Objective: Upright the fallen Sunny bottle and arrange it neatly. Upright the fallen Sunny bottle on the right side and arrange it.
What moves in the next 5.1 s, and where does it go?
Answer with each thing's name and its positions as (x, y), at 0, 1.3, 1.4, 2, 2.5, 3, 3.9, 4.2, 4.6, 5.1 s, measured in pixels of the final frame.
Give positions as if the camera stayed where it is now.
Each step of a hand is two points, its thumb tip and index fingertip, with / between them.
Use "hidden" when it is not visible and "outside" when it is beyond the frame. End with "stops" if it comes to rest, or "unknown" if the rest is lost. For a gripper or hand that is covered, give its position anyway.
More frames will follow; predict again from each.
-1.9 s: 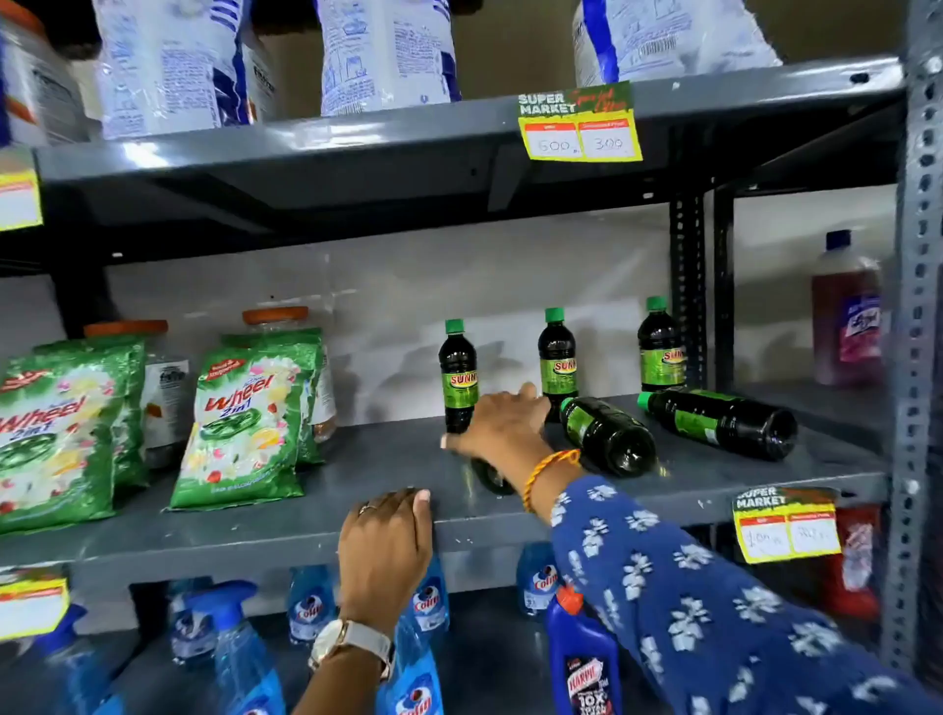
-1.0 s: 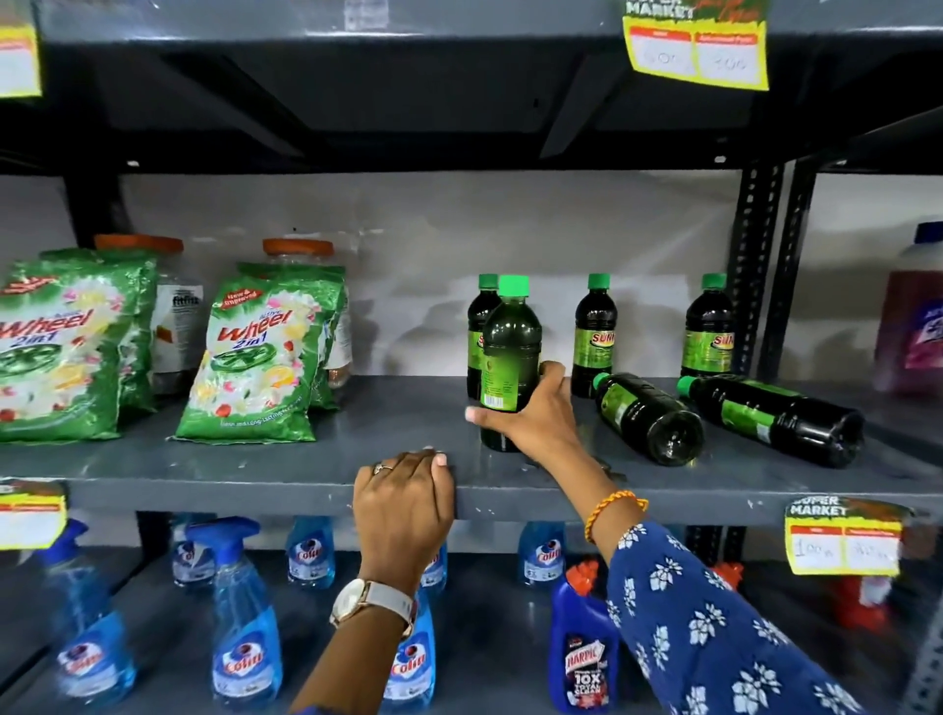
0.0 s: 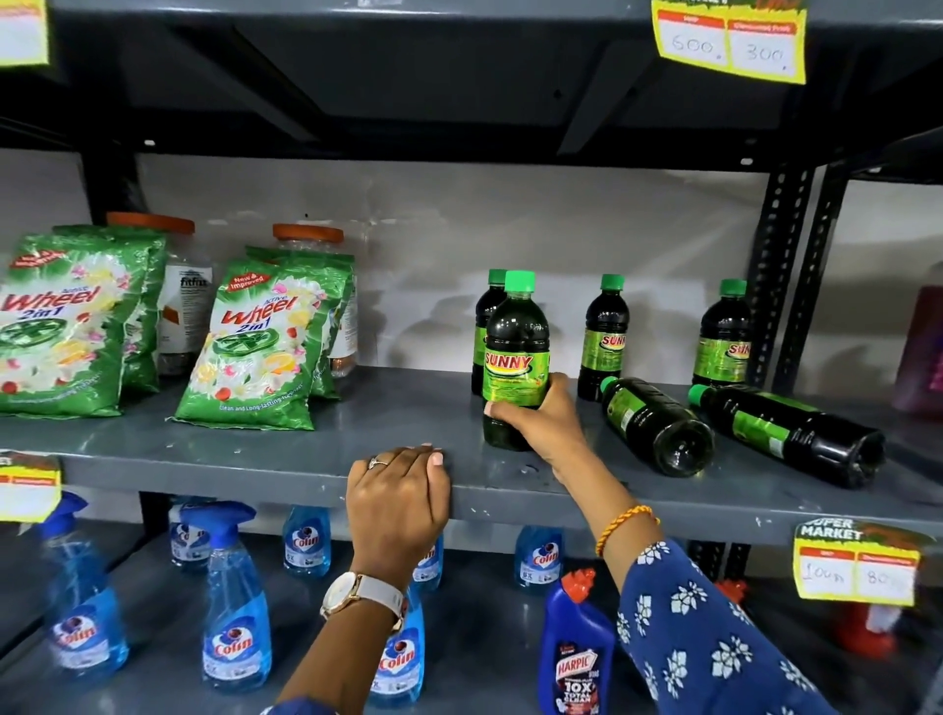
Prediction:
dark Sunny bottle with green cap: (654, 425) (654, 425) (654, 425) (644, 410) (664, 370) (659, 369) (650, 368) (648, 367) (664, 378) (682, 388)
left hand: (431, 455)/(432, 466) (431, 456)/(430, 475) (430, 457)/(430, 475) (632, 486)/(619, 487) (627, 482)/(611, 477) (623, 482)/(608, 478) (624, 480)/(609, 475) (623, 482)/(608, 478) (626, 486)/(608, 485) (626, 487)/(606, 488)
right hand: (485, 408)/(522, 380) (488, 440)/(531, 398) (487, 439)/(529, 397) (627, 422)/(651, 395) (629, 402)/(677, 388) (633, 409)/(672, 385) (633, 407)/(668, 389) (630, 414)/(658, 388) (641, 428)/(664, 399) (662, 445)/(680, 413)

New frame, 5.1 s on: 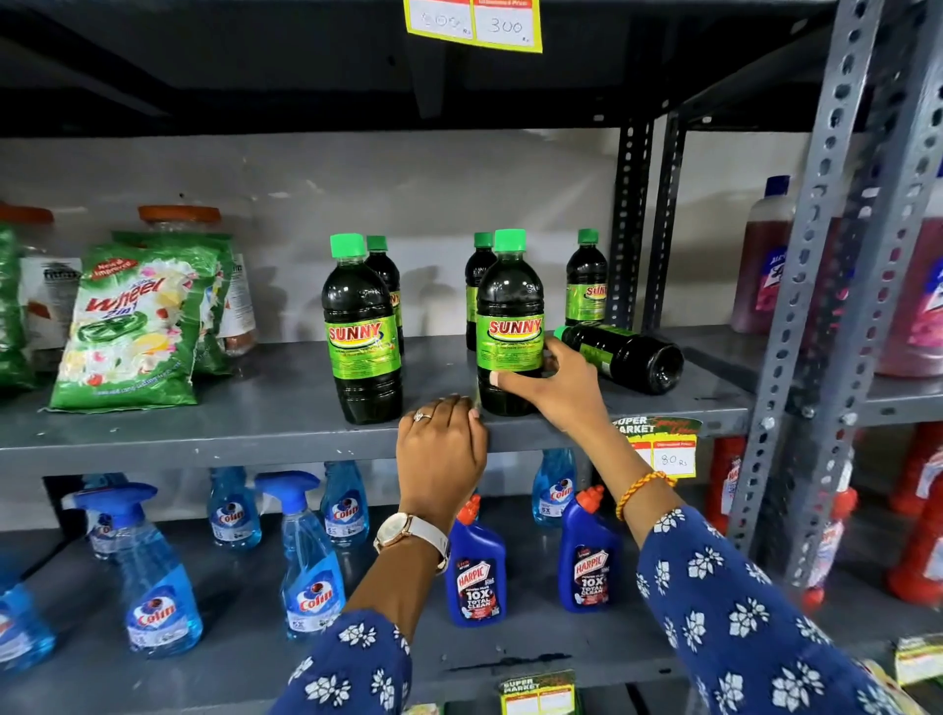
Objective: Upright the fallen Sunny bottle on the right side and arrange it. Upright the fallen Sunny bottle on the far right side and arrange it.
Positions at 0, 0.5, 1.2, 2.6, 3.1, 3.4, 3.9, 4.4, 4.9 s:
dark Sunny bottle with green cap: (622, 357) (622, 357) (603, 347) (622, 313) (617, 313) (615, 311) (618, 311) (641, 318) (644, 320)
left hand: (470, 415)/(462, 419) (468, 416)/(462, 421) (624, 412)/(612, 402) (607, 393)/(585, 415) (607, 393)/(584, 415) (608, 394)/(584, 414) (603, 400)/(585, 415) (604, 396)/(587, 418) (602, 404)/(588, 420)
right hand: (493, 375)/(512, 348) (492, 376)/(513, 349) (606, 357)/(619, 331) (611, 353)/(632, 324) (608, 354)/(631, 324) (610, 357)/(626, 321) (605, 358)/(621, 326) (626, 373)/(634, 342) (630, 376)/(638, 341)

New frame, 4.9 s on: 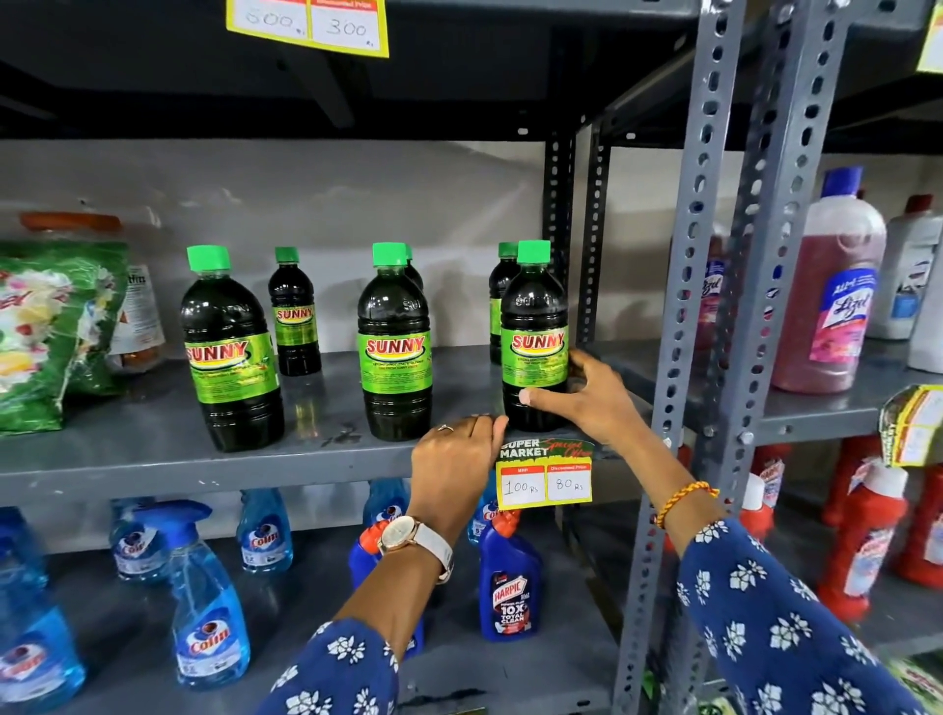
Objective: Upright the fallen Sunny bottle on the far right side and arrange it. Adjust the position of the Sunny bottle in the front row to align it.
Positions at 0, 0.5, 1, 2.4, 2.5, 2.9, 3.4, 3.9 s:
left hand: (496, 426)/(480, 444) (485, 434)/(486, 427) (245, 386)/(203, 360) (230, 381)/(136, 336) (269, 379)/(183, 316) (434, 391)/(386, 372) (433, 389)/(392, 369) (434, 384)/(386, 367)
right hand: (519, 397)/(533, 359) (528, 369)/(583, 319) (364, 407)/(397, 359) (396, 404)/(459, 328) (493, 355)/(555, 303) (514, 411)/(516, 376) (514, 402)/(522, 374) (510, 401)/(519, 375)

